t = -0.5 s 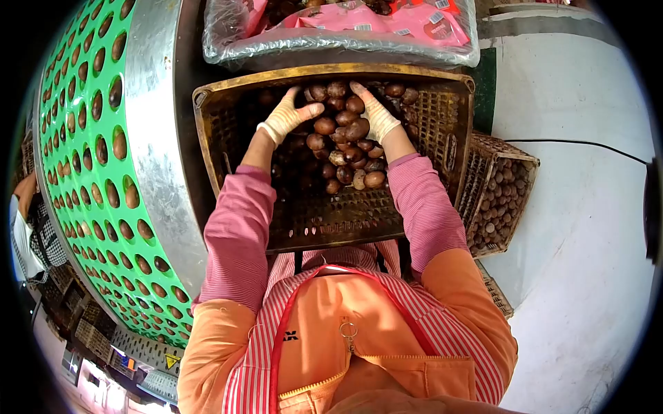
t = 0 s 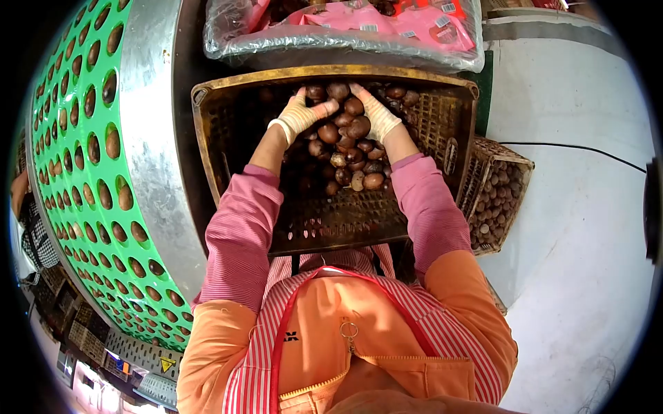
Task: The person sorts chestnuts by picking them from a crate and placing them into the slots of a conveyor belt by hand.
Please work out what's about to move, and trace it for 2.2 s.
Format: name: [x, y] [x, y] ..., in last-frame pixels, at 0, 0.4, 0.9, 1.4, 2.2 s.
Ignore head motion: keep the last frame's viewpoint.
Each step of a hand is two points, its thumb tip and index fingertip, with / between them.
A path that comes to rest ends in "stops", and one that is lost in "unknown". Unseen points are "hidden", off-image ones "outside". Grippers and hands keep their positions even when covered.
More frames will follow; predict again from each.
handful of brown chestnuts: [343, 113] [340, 114] [341, 119] [337, 181] [329, 270]
left hand: [337, 106]/[323, 89] [333, 101]/[322, 87] [337, 127]/[323, 93] [333, 195]/[312, 146] [327, 277]/[299, 225]
right hand: [350, 84]/[340, 96] [347, 86]/[337, 90] [349, 94]/[334, 106] [345, 168]/[327, 169] [325, 292]/[312, 268]

